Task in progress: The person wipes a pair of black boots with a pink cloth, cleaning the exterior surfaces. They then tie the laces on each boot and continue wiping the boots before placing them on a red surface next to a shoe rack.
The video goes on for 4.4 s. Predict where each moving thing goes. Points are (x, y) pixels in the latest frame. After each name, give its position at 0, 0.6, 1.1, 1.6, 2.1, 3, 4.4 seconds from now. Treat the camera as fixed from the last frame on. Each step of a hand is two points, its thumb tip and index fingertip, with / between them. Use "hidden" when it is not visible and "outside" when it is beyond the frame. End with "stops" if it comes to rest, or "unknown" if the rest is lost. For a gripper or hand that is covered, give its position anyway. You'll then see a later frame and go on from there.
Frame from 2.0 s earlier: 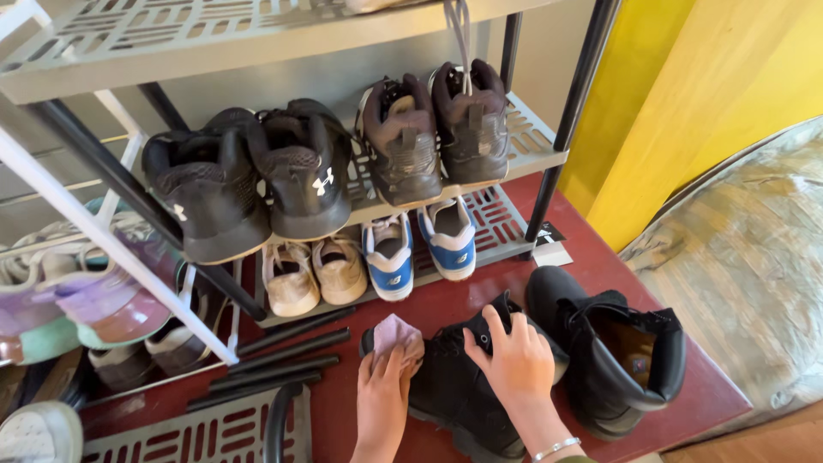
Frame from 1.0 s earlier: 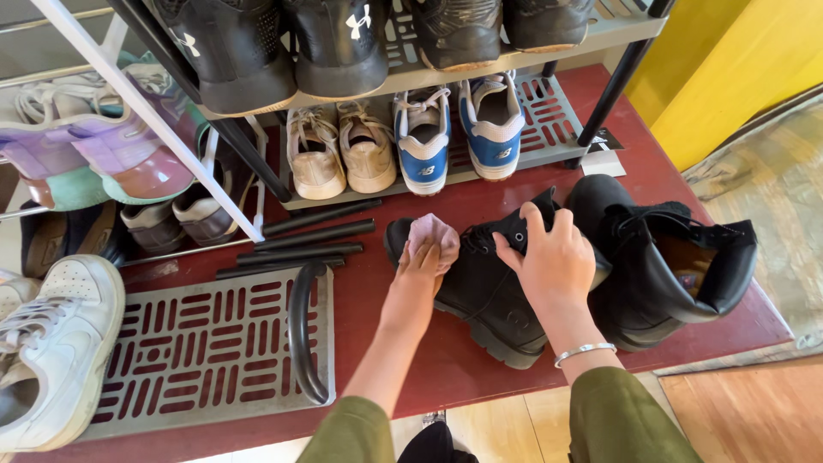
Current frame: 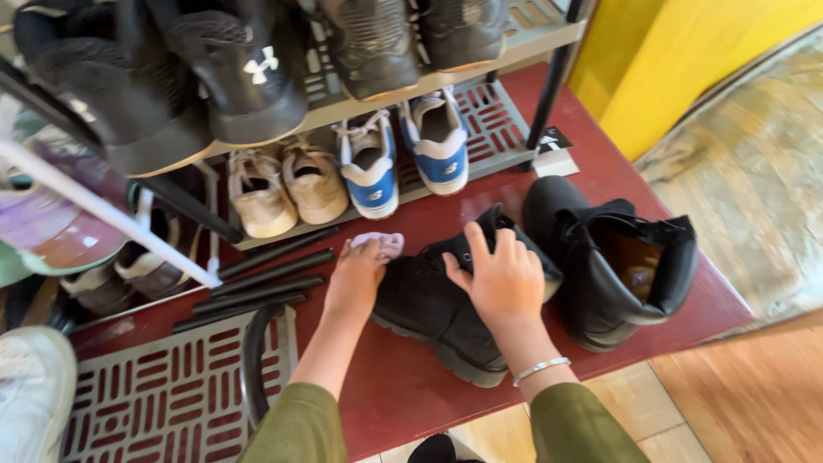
black lace-up boot: (453, 306) (449, 309) (437, 308) (431, 316) (431, 319) (431, 325) (432, 317)
pink cloth: (378, 244) (382, 258) (386, 250) (385, 257) (383, 272) (422, 261) (440, 240)
left hand: (379, 268)/(377, 245) (388, 298)/(382, 261) (391, 277)/(388, 244) (394, 285)/(388, 252) (387, 293)/(381, 263) (424, 278)/(422, 254) (420, 266)/(434, 240)
right hand: (449, 251)/(472, 224) (449, 260)/(469, 236) (450, 264)/(474, 241) (435, 291)/(463, 249) (439, 304)/(463, 256) stops

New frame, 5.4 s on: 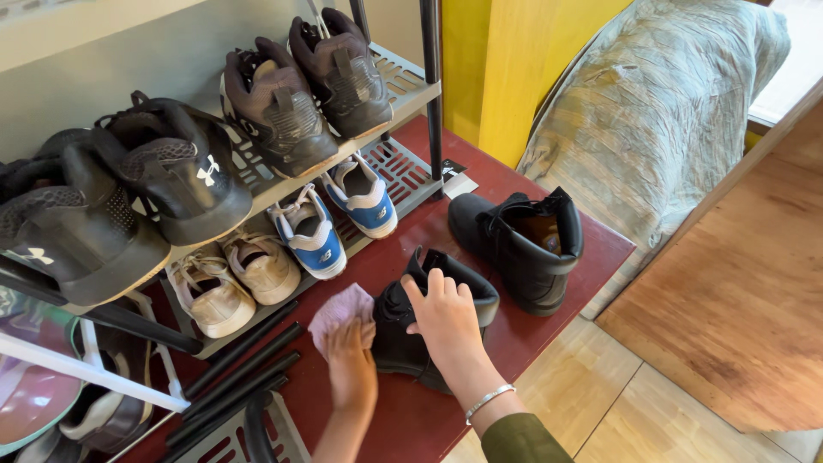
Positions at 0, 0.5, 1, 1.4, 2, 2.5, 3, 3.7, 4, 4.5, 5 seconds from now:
black lace-up boot: (409, 332) (401, 311) (387, 317) (395, 311) (395, 317) (401, 339) (379, 303) (387, 341) (442, 342) (421, 344) (414, 357)
pink cloth: (339, 316) (399, 347) (414, 345) (421, 349) (408, 375) (523, 330) (441, 338) (445, 345) (456, 287) (413, 389) (447, 347)
left hand: (363, 339)/(357, 316) (405, 378)/(405, 345) (435, 375)/(425, 344) (426, 379)/(428, 347) (388, 377)/(387, 341) (482, 359)/(456, 339) (418, 336)/(396, 318) (430, 372)/(405, 367) (442, 307)/(414, 297) (358, 422)/(345, 386) (375, 387)/(357, 389)
right hand: (410, 328)/(407, 277) (424, 324)/(410, 272) (415, 329)/(407, 283) (402, 324)/(414, 274) (426, 376)/(424, 312) (571, 303)/(537, 285) (432, 336)/(450, 283) (444, 344)/(436, 318) (450, 263)/(435, 267) (406, 410)/(390, 379) (445, 365)/(450, 319)

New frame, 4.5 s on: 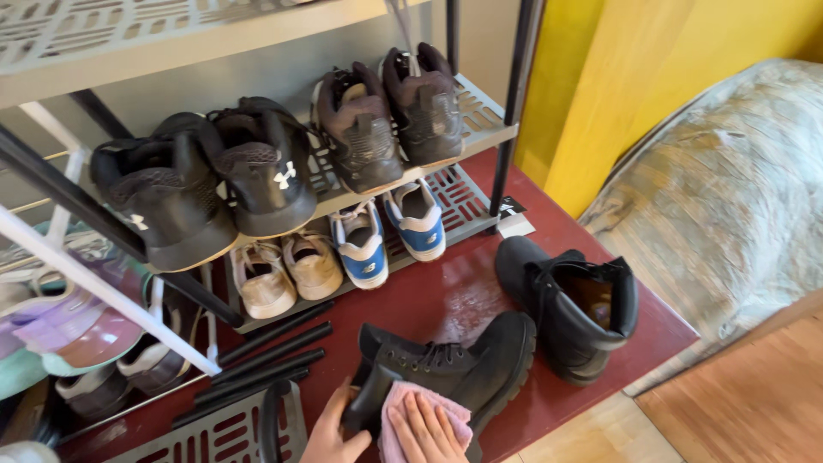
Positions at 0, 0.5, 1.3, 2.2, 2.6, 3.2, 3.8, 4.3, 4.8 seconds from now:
black lace-up boot: (444, 376) (434, 387) (441, 376) (439, 379) (438, 408) (457, 424) (443, 410) (433, 407) (434, 408)
pink cloth: (424, 417) (468, 386) (463, 422) (466, 411) (480, 396) (514, 373) (482, 372) (495, 380) (496, 358)
left hand: (365, 431)/(362, 392) (389, 403)/(373, 398) (390, 403)/(371, 398) (388, 405)/(370, 400) (405, 378)/(385, 405) (402, 375)/(390, 407) (400, 370)/(388, 401) (397, 369)/(386, 400) (388, 370)/(378, 403)
right hand: (412, 435)/(405, 400) (462, 403)/(478, 360) (439, 432)/(432, 397) (463, 423)/(449, 405) (464, 410)/(459, 375) (498, 400)/(498, 349) (494, 405)/(481, 362) (487, 413)/(464, 377) (485, 381)/(466, 340)

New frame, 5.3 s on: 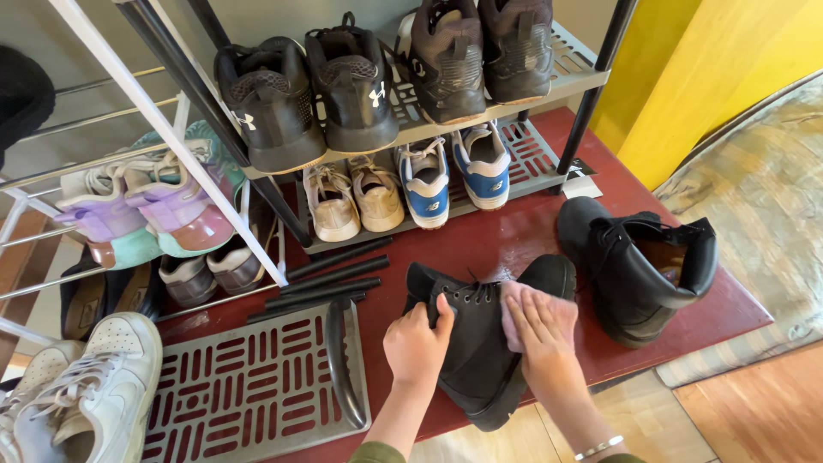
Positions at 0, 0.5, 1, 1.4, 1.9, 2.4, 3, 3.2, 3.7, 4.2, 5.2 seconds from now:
black lace-up boot: (478, 334) (477, 336) (471, 321) (473, 333) (482, 322) (505, 339) (499, 344) (502, 333) (511, 341) (494, 343) (461, 322)
pink cloth: (538, 316) (526, 327) (510, 354) (531, 334) (508, 367) (567, 291) (539, 339) (524, 366) (525, 356) (522, 342) (502, 336)
left hand: (441, 298)/(428, 327) (440, 299)/(428, 327) (444, 302)/(431, 329) (444, 302)/(432, 330) (442, 301)/(431, 329) (468, 308)/(451, 338) (465, 309)/(449, 340) (472, 311)/(456, 343) (487, 315)/(469, 344) (464, 310)/(448, 342) (429, 305)/(419, 332)
right hand: (528, 340)/(512, 299) (522, 354)/(515, 310) (503, 381)/(495, 332) (524, 365)/(507, 326) (496, 389)/(477, 354) (573, 328)/(568, 279) (534, 349)/(530, 309) (520, 375)/(519, 338) (521, 387)/(525, 342) (523, 369)/(517, 326) (496, 355)/(481, 320)

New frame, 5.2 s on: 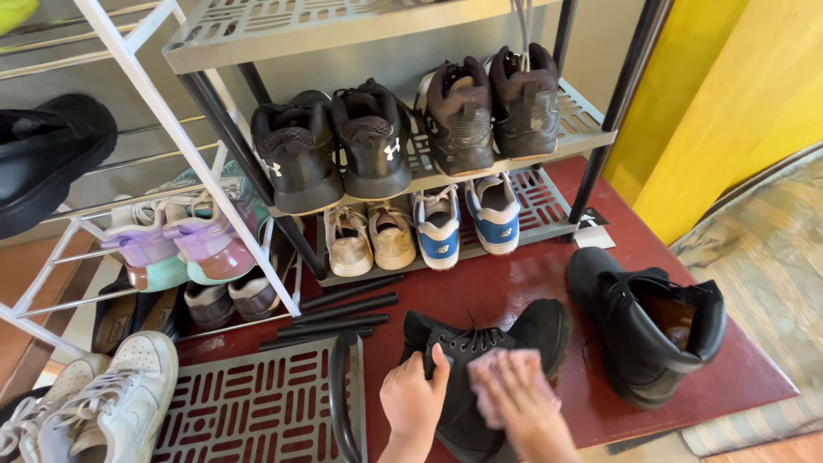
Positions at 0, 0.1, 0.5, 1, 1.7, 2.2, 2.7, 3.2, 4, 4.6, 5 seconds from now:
black lace-up boot: (468, 368) (478, 361) (476, 354) (466, 370) (472, 359) (476, 354) (468, 365) (476, 375) (489, 387) (484, 373) (487, 379)
pink cloth: (509, 386) (499, 406) (488, 400) (510, 367) (488, 383) (491, 380) (504, 371) (509, 383) (522, 358) (516, 390) (533, 339)
left hand: (437, 348)/(426, 374) (433, 348)/(423, 373) (425, 347)/(416, 372) (433, 349)/(423, 374) (431, 350)/(421, 374) (431, 349)/(421, 372) (437, 350)/(425, 375) (446, 353)/(434, 380) (463, 363)/(438, 382) (462, 363)/(437, 383) (453, 358)/(429, 379)
right hand: (503, 405)/(489, 367) (487, 423)/(472, 389) (476, 411)/(465, 378) (494, 403)/(483, 359) (499, 408)/(478, 375) (493, 406)/(480, 375) (502, 400)/(492, 371) (512, 404)/(505, 371) (524, 379)/(525, 350) (501, 393)/(506, 378) (519, 349)/(528, 336)

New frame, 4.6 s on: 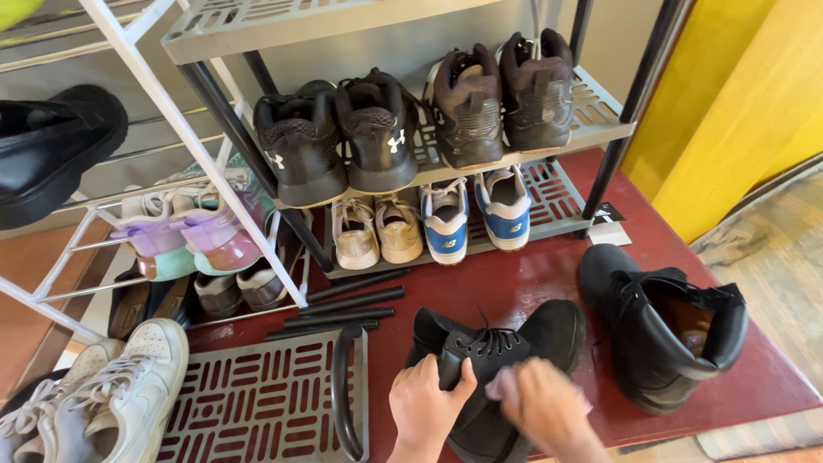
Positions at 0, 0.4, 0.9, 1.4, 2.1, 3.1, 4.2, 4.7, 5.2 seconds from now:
black lace-up boot: (486, 370) (490, 376) (488, 379) (498, 369) (486, 367) (470, 357) (466, 342) (464, 340) (475, 346)
pink cloth: (519, 388) (538, 337) (537, 338) (572, 352) (557, 330) stops
left hand: (464, 359)/(438, 379) (456, 354)/(430, 374) (453, 352)/(428, 371) (488, 359)/(452, 363) (442, 379)/(423, 333) (436, 352)/(419, 334) (379, 331)/(395, 339) (360, 335)/(330, 332) (488, 283)/(480, 257)
right hand: (504, 390)/(510, 375) (524, 346)/(534, 333) (517, 343)/(521, 335) (571, 352)/(582, 347) (520, 329)/(519, 323) (504, 317)/(503, 295) (545, 282)/(543, 278) (498, 303)/(495, 290) (501, 293)/(496, 286)

